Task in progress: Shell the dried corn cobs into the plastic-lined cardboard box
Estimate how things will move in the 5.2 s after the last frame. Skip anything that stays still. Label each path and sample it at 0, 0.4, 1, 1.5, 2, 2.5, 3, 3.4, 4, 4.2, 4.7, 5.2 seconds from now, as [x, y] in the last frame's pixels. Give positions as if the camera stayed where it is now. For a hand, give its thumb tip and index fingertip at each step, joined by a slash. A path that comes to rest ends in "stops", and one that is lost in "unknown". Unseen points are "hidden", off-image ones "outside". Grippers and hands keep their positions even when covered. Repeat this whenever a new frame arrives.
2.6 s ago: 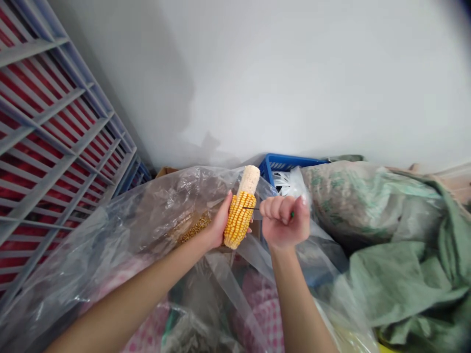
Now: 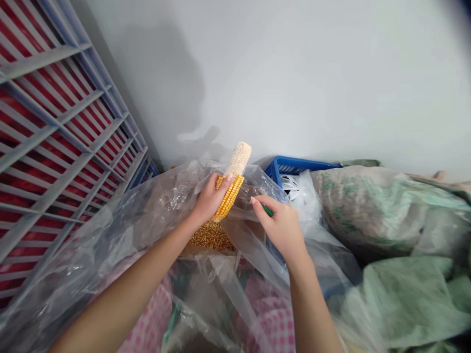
partly shelled corn cob: [231, 183] [231, 187] [227, 197] [217, 203] [219, 204] [216, 201] [224, 199] [228, 199] [229, 202] stops
green-handled screwdriver: [261, 205] [256, 204] [247, 209] [230, 216] [223, 220] [234, 210] [258, 195] [252, 198] [251, 200] [252, 201] [253, 200] [255, 197]
left hand: [230, 176]/[225, 186] [233, 182]/[225, 191] [234, 192]/[222, 199] [224, 201]/[213, 199] [226, 206]/[214, 204] [225, 191]/[215, 197] [231, 185]/[234, 199] [235, 186]/[237, 197] [238, 191]/[237, 200] [238, 192]/[238, 201] [239, 193]/[239, 204] [238, 194]/[236, 200]
right hand: [254, 201]/[249, 206] [249, 199]/[246, 209] [241, 204]/[237, 214] [229, 213]/[222, 222] [223, 219]/[217, 224] [235, 213]/[230, 219] [245, 197]/[249, 191] [240, 201]/[244, 194] [241, 205]/[244, 198] [241, 206]/[244, 199] [242, 207]/[246, 201] [241, 207]/[250, 191]

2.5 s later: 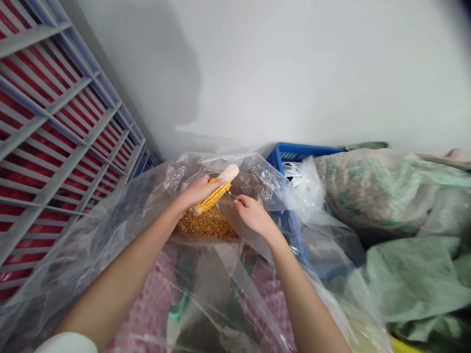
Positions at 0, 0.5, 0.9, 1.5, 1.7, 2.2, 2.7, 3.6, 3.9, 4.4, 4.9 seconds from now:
partly shelled corn cob: [216, 190] [225, 187] [229, 187] [229, 190] [229, 191] [230, 192] [231, 190] [232, 193] [234, 191] [237, 193] [239, 194]
green-handled screwdriver: [235, 198] [259, 182] [253, 185] [252, 187] [253, 188] [254, 187] [256, 184] [261, 184] [262, 183] [265, 183] [266, 186]
left hand: [226, 179]/[215, 186] [231, 172]/[235, 187] [235, 174]/[238, 185] [238, 179]/[238, 188] [238, 179]/[239, 189] [239, 180]/[240, 191] [238, 181]/[236, 188] [240, 184]/[240, 191] [240, 181]/[243, 191] [242, 184]/[247, 190] [242, 185]/[249, 193]
right hand: [236, 201]/[232, 208] [245, 184]/[249, 178] [241, 188]/[245, 181] [241, 192]/[244, 186] [241, 193]/[245, 186] [243, 194]/[246, 188] [241, 194]/[251, 178] [241, 195]/[262, 166] [240, 193]/[265, 162] [242, 192]/[270, 159] [244, 192]/[273, 160]

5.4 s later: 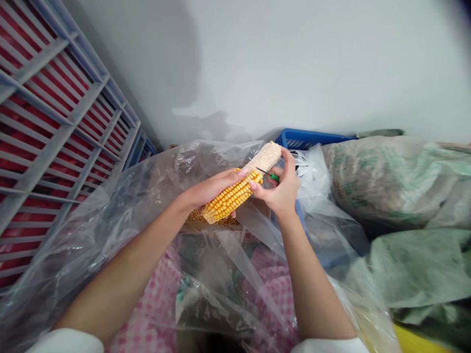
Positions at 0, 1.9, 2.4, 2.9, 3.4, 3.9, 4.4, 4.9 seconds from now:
partly shelled corn cob: [241, 183] [236, 178] [228, 177] [227, 178] [230, 178] [234, 179] [229, 178] [231, 176]
green-handled screwdriver: [271, 176] [294, 169] [288, 163] [298, 167] outside outside [445, 197] [401, 207]
left hand: [248, 172]/[253, 183] [241, 163]/[247, 188] [238, 163]/[239, 176] [237, 164]/[239, 175] unknown
right hand: [248, 181]/[277, 148] [297, 161]/[276, 154] [278, 159]/[267, 159] [284, 156]/[276, 154] outside/[458, 139] [392, 252]/[385, 242] [384, 255]/[380, 254] [365, 210]/[369, 212]

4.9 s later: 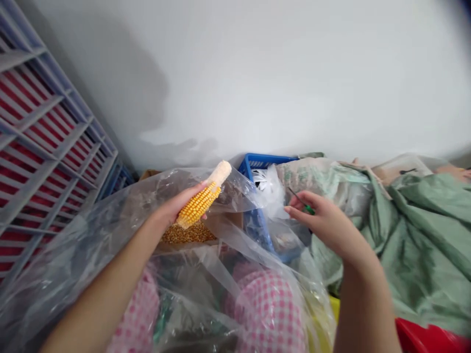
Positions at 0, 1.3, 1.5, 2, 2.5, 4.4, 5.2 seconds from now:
partly shelled corn cob: [205, 195] [208, 195] [209, 195] [212, 191] [212, 197] [221, 196] [219, 200]
green-handled screwdriver: [304, 205] [227, 197] [226, 197] [230, 193] [235, 204] [233, 189] [233, 193]
right hand: [288, 209]/[292, 211] [224, 194]/[221, 191] [221, 194]/[220, 189] [223, 194]/[221, 193] [227, 194]/[225, 198] [226, 186]/[220, 193] [227, 188]/[222, 199]

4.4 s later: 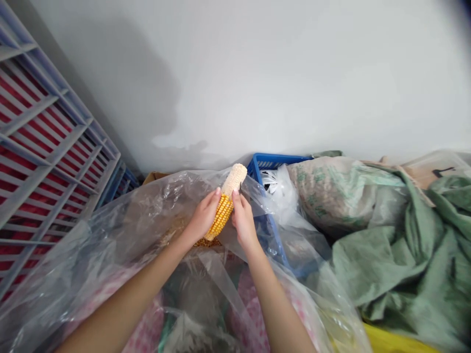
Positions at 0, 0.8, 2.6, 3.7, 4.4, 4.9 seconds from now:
partly shelled corn cob: [226, 202] [225, 207] [198, 204] [209, 201] [208, 206] [208, 206]
green-handled screwdriver: [240, 194] [240, 199] [253, 206] [232, 218] [219, 220] [218, 216]
left hand: [222, 190]/[229, 197] [223, 193]/[229, 201] [200, 185]/[206, 206] [208, 184]/[217, 201] [206, 192]/[212, 201] [203, 191]/[217, 201]
right hand: [232, 191]/[225, 198] [233, 193]/[227, 204] [251, 194]/[239, 200] [225, 215]/[223, 222] [217, 219]/[216, 225] [217, 217]/[217, 226]

